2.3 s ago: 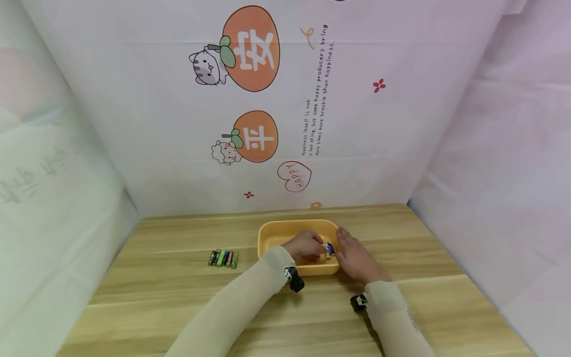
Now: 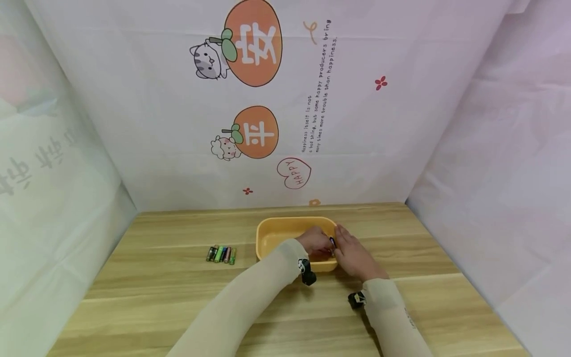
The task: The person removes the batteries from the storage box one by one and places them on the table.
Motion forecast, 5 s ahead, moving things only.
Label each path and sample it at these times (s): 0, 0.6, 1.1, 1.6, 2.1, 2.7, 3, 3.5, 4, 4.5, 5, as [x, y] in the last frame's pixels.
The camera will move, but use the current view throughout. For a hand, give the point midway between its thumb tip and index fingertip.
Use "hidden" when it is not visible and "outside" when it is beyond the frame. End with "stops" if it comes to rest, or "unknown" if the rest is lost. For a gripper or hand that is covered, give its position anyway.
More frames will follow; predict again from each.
white battery: [328, 252] [329, 254] [330, 256] [328, 257] [326, 258] [323, 257] [321, 257] [317, 253] [314, 253] [312, 254] [306, 254]
dark blue battery: [333, 242] [335, 242] [336, 245] [336, 246] [332, 251] [328, 256] stops
left hand: [341, 249] [342, 253] [340, 254] [339, 254] [339, 258] [337, 255] [335, 255] [329, 249] [326, 247] [323, 248] [315, 248]

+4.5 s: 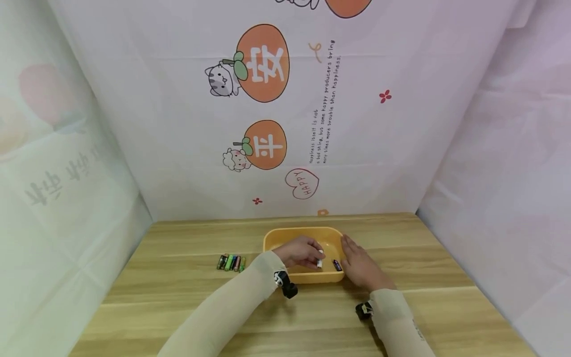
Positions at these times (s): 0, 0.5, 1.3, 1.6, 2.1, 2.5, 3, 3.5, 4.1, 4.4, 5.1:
white battery: [319, 262] [313, 262] [291, 254] [286, 252] [274, 249] [261, 247] [239, 244] [223, 249] [216, 256] stops
left hand: [331, 256] [323, 256] [301, 247] [295, 245] [282, 242] [270, 240] [247, 236] [231, 240] [224, 247] stops

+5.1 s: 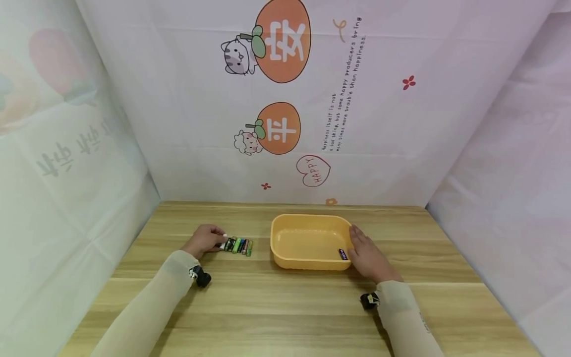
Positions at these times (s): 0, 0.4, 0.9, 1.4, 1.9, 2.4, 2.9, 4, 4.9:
left hand: [232, 236] [231, 239] [232, 240] [232, 240] [230, 240] [228, 241] [230, 237] [265, 225] [297, 232]

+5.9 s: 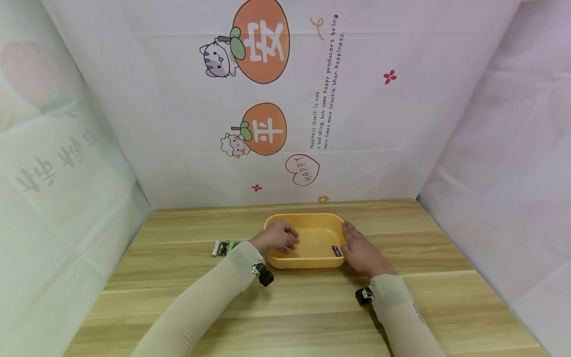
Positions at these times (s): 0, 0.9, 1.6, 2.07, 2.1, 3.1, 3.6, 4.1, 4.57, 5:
dark blue battery: [336, 251] [336, 251] [336, 251] [336, 251] [336, 251] [336, 251] [335, 248] [333, 246] [331, 244] [328, 240]
left hand: [305, 240] [322, 247] [330, 245] [336, 253] [336, 253] [347, 247] [348, 249] [348, 247] [341, 240] [335, 236]

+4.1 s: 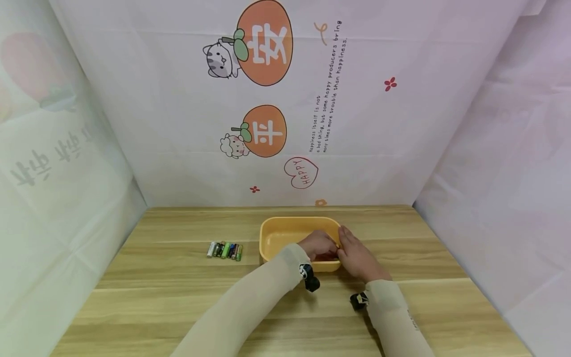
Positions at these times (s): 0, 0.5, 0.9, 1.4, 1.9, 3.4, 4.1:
dark blue battery: [329, 250] [328, 247] [325, 244] [313, 238] [302, 235] [267, 236] [249, 238]
left hand: [345, 251] [337, 244] [332, 240] [319, 235] [309, 230] [274, 230] [256, 233]

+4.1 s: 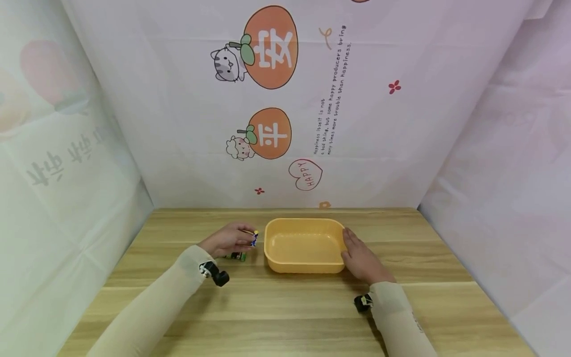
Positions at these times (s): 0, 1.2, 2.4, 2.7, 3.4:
dark blue battery: [254, 239] [224, 236] [210, 247] stops
left hand: [260, 234] [229, 232] [215, 241] stops

